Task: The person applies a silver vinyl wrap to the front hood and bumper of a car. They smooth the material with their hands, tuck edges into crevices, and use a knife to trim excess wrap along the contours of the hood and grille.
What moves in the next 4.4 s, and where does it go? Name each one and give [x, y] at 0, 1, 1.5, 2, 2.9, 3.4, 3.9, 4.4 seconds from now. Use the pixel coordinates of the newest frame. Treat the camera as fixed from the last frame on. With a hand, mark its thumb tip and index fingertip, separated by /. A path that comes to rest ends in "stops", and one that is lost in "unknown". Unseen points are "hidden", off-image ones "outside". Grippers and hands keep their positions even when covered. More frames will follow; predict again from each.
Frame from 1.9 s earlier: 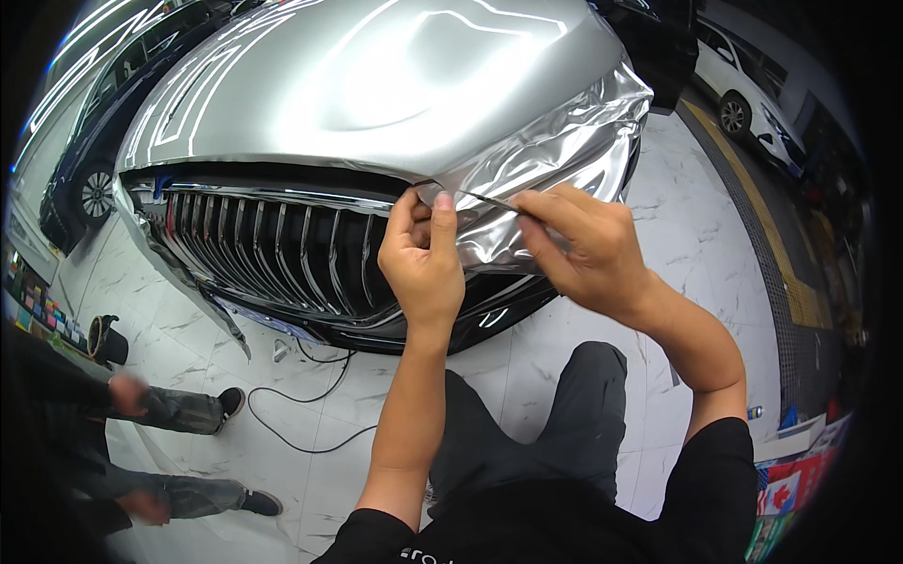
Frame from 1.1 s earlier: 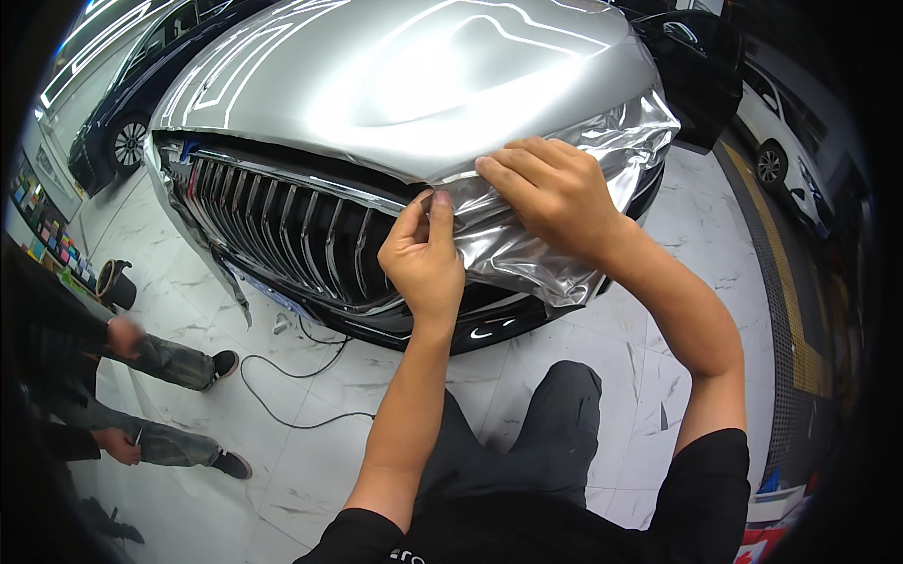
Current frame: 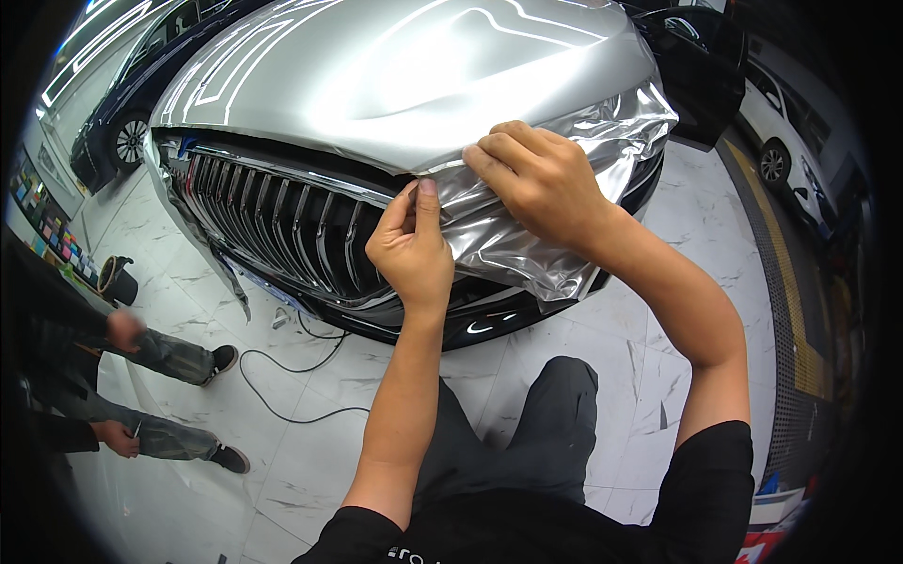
silver vinyl wrap: [497, 237] [497, 234] [503, 227] [511, 225] [530, 222] [540, 214] [571, 204] [560, 231]
slim metal utility knife: [457, 162] [467, 152] [485, 146] [505, 137] [528, 129] [552, 119] [653, 190] hidden
left hand: [429, 181]/[429, 178] [424, 182]/[426, 178] [423, 182]/[425, 178] [424, 189]/[425, 187] [432, 213]/[429, 205] [442, 224]/[442, 225] [504, 231]/[493, 232] [481, 225]/[489, 223]
right hand: [490, 170]/[475, 152] [503, 161]/[489, 146] [519, 158]/[504, 143] [536, 149]/[521, 136] [556, 138]/[542, 123] [576, 132]/[565, 116] [633, 170]/[628, 190] [605, 205]/[604, 201]

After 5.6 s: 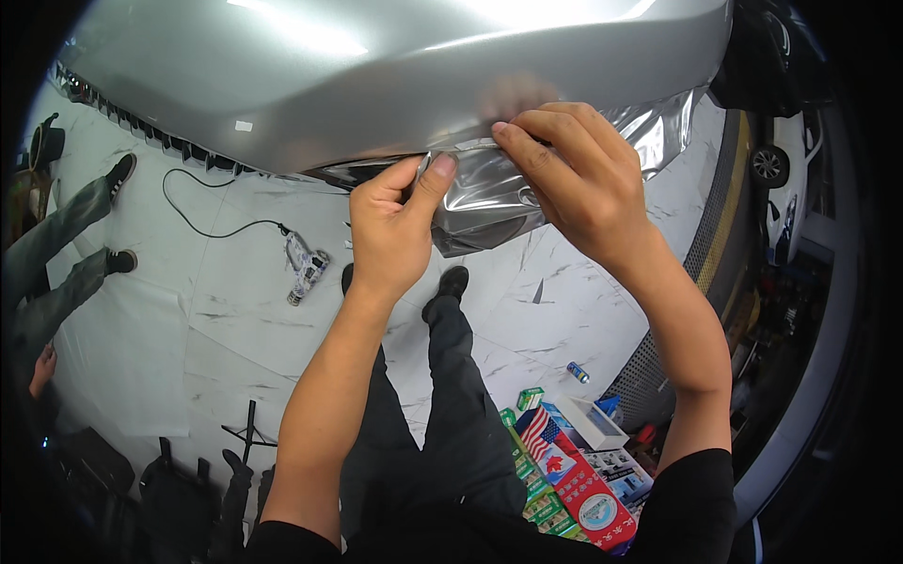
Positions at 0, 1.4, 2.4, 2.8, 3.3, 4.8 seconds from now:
silver vinyl wrap: [487, 190] [482, 199] [495, 186] [503, 183] [504, 178] [541, 171]
slim metal utility knife: [484, 141] [472, 141] [527, 126] [558, 124] [586, 116] [625, 109]
left hand: [447, 162]/[458, 175] [439, 158]/[442, 196] [425, 158]/[430, 195] [413, 166]/[423, 181] [393, 171]/[405, 178] [436, 220]/[432, 228]
right hand: [522, 154]/[507, 129] [509, 165]/[499, 130] [561, 154]/[553, 120] [585, 146]/[584, 118] [610, 138]/[609, 111] [641, 127]/[642, 106]

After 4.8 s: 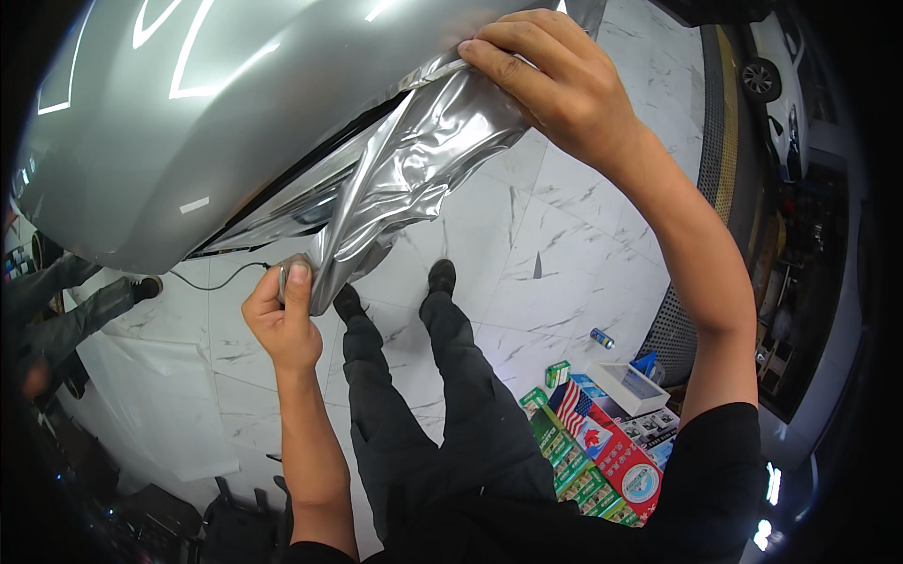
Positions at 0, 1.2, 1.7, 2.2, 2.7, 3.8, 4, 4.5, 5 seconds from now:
silver vinyl wrap: [409, 169] [439, 149] [443, 148] [444, 141] [446, 137] [462, 144] [497, 129] [551, 83] [528, 75]
slim metal utility knife: [451, 65] [506, 29] [520, 19] [537, 9] [548, 1] outside [625, 65] [681, 177] [656, 39]
left hand: [296, 264]/[309, 266] [327, 292]/[334, 294] [336, 301]/[342, 309] [342, 311]/[346, 318] [345, 321]/[349, 326] [420, 341]/[406, 333] [458, 290]/[418, 262] [555, 64]/[498, 72] [515, 43]/[503, 76]
right hand: [492, 76]/[466, 52] [521, 44]/[514, 20] [539, 32]/[531, 12] [556, 19]/[545, 0] [565, 11]/outside [595, 1]/outside [643, 48]/[648, 33] [682, 184]/[677, 173] [667, 51]/[660, 42]

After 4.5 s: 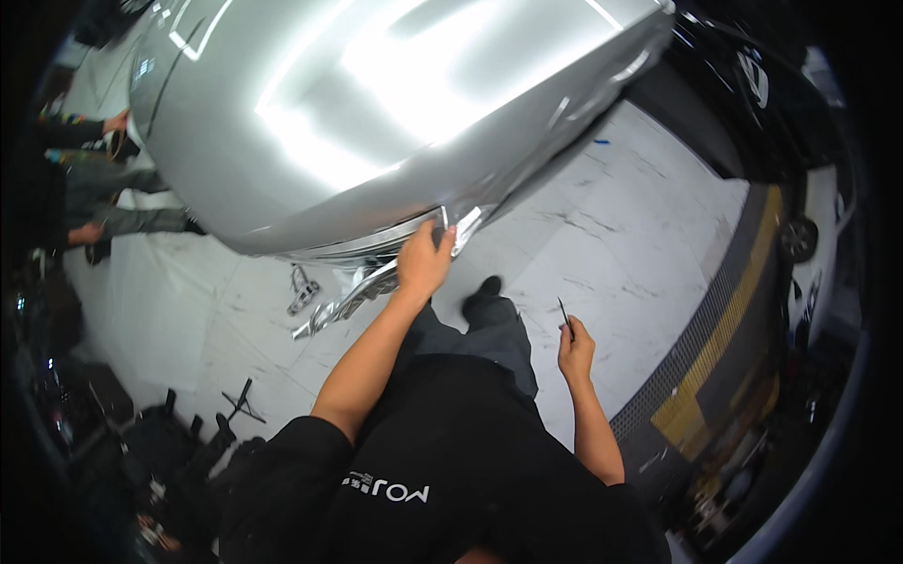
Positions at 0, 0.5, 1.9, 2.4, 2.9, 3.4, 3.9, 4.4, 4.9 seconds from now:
silver vinyl wrap: [451, 240] [445, 230] [454, 223] [461, 222] [461, 220] [463, 222] [468, 219] [496, 186] [494, 187]
slim metal utility knife: [567, 320] [578, 213] [460, 189] [467, 186] [476, 177] [482, 174] [502, 169] [547, 175] [559, 155]
left hand: [451, 232]/[428, 224] [439, 211]/[434, 226] [442, 209]/[443, 231] [443, 212]/[444, 228] [446, 217]/[446, 236] [455, 225]/[453, 239] [473, 224]/[458, 225] [477, 190]/[478, 198] [469, 192]/[466, 190]
right hand: [565, 326]/[567, 317] [584, 224]/[581, 215] [483, 192]/[468, 183] [488, 189]/[475, 179] [499, 183]/[485, 172] [506, 178]/[490, 167] [521, 169]/[510, 161] [556, 180]/[554, 172] [534, 149]/[534, 153]

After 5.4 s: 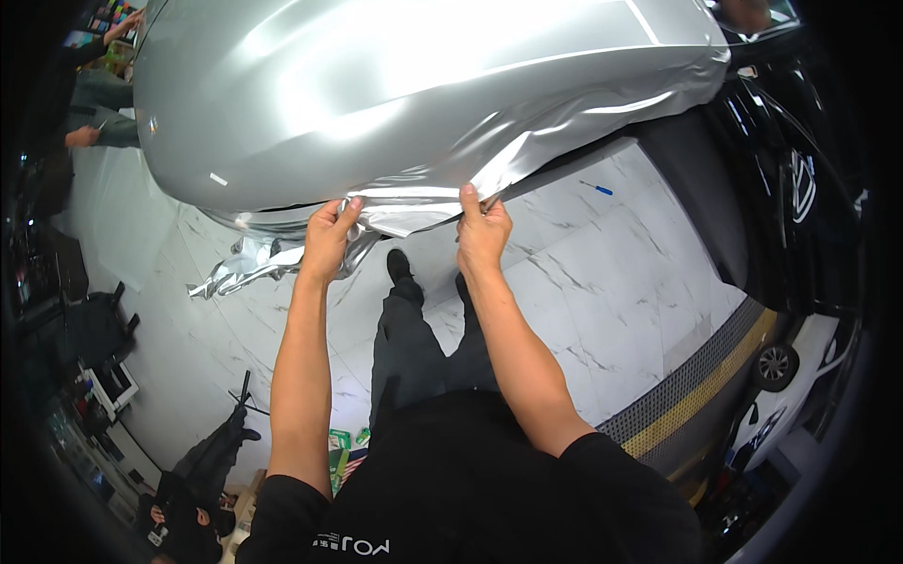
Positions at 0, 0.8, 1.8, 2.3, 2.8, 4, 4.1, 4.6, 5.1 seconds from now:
silver vinyl wrap: [404, 211] [384, 217] [376, 215] [372, 213] [376, 212] [393, 209] [394, 208] [396, 206] [408, 211]
slim metal utility knife: [495, 199] [370, 192] [358, 188] [351, 188] [364, 183] [401, 168] [404, 167] [420, 160] [434, 154]
left hand: [359, 198]/[366, 202] [358, 194]/[372, 198] [351, 192]/[365, 204] [348, 193]/[364, 199] [347, 194]/[361, 206] [348, 195]/[344, 223] [348, 195]/[344, 222] [346, 195]/[344, 219] [357, 206]/[358, 225]
right hand: [466, 181]/[467, 195] [398, 201]/[380, 185] [385, 194]/[364, 182] [376, 201]/[362, 184] [390, 195]/[374, 177] [425, 177]/[413, 162] [429, 175]/[416, 161] [445, 168]/[430, 152] [460, 162]/[444, 146]

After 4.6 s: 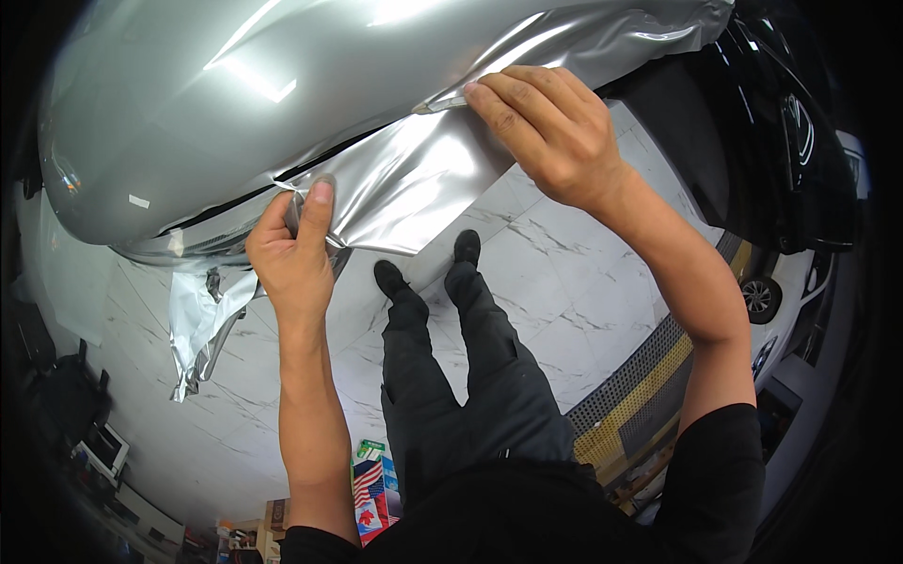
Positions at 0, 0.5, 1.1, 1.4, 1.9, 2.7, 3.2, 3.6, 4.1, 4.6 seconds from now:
silver vinyl wrap: [402, 183] [419, 190] [431, 189] [445, 171] [422, 165] stops
slim metal utility knife: [451, 102] [473, 91] [506, 166] [577, 239] [602, 198] [593, 201] [580, 231] stops
left hand: [319, 177]/[320, 218] [340, 194]/[343, 224] [388, 231]/[379, 235] [435, 208]/[377, 167] [403, 124]/[411, 132] [331, 139]/[337, 145] [331, 139]/[336, 132] [329, 136]/[338, 132] [329, 138]/[335, 134] [296, 151]/[302, 150]
right hand: [493, 112]/[473, 85] [514, 104]/[495, 75] [515, 189]/[515, 177] [572, 254]/[571, 255] [600, 211]/[601, 215] [589, 216]/[590, 218] [574, 244]/[575, 249] stops

